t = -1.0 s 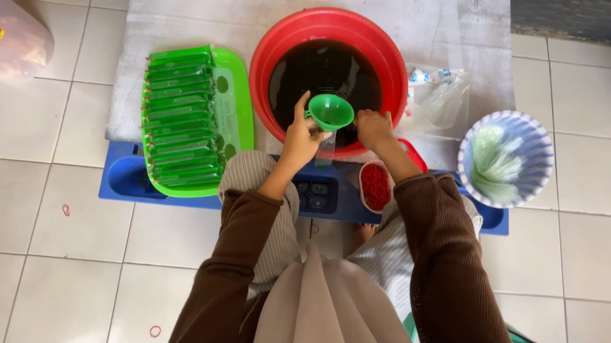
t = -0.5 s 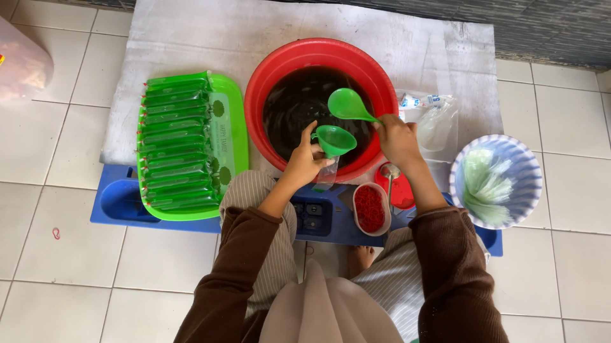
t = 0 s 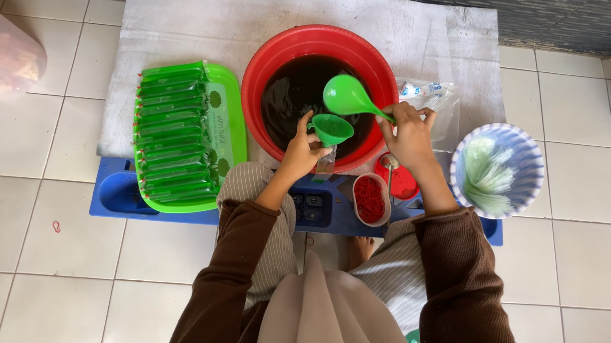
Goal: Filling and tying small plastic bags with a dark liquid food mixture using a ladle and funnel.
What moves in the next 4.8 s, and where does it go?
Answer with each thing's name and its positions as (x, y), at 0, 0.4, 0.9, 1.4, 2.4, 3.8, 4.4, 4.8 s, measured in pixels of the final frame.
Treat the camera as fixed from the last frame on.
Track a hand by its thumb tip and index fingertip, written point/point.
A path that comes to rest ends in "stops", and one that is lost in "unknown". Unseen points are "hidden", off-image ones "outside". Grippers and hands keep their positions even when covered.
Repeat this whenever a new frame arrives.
green plastic funnel: (331, 129) (330, 130) (330, 130) (331, 130) (335, 160) (328, 141) stops
green plastic ladle: (349, 97) (351, 141) (345, 106) (345, 104) (328, 120) hidden (343, 104) (348, 103)
small clear plastic bag: (325, 165) (323, 166) (324, 167) (324, 166) (315, 180) (320, 172) stops
left hand: (328, 150)/(310, 113) (328, 149)/(307, 113) (332, 150)/(310, 113) (332, 149)/(312, 114) (335, 177)/(339, 150) (329, 161)/(328, 141) stops
right hand: (378, 119)/(385, 116) (351, 138)/(359, 139) (369, 118)/(375, 125) (382, 118)/(386, 117) (353, 128)/(357, 132) (353, 137)/(358, 140) (376, 121)/(377, 122) (375, 125)/(384, 120)

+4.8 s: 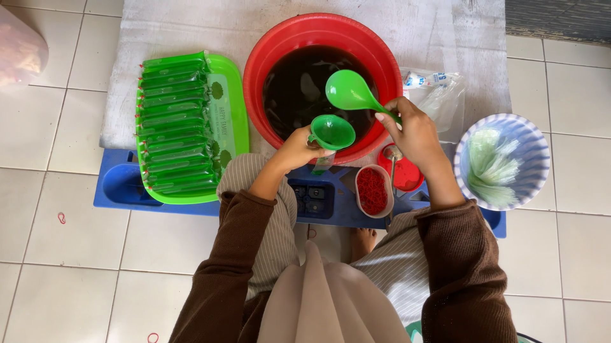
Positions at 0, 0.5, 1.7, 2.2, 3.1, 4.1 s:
right hand: (378, 115)/(388, 110) (361, 135)/(364, 133) (378, 110)/(388, 107) (364, 134)/(369, 131) (379, 111)/(386, 108) (373, 110)/(379, 108)

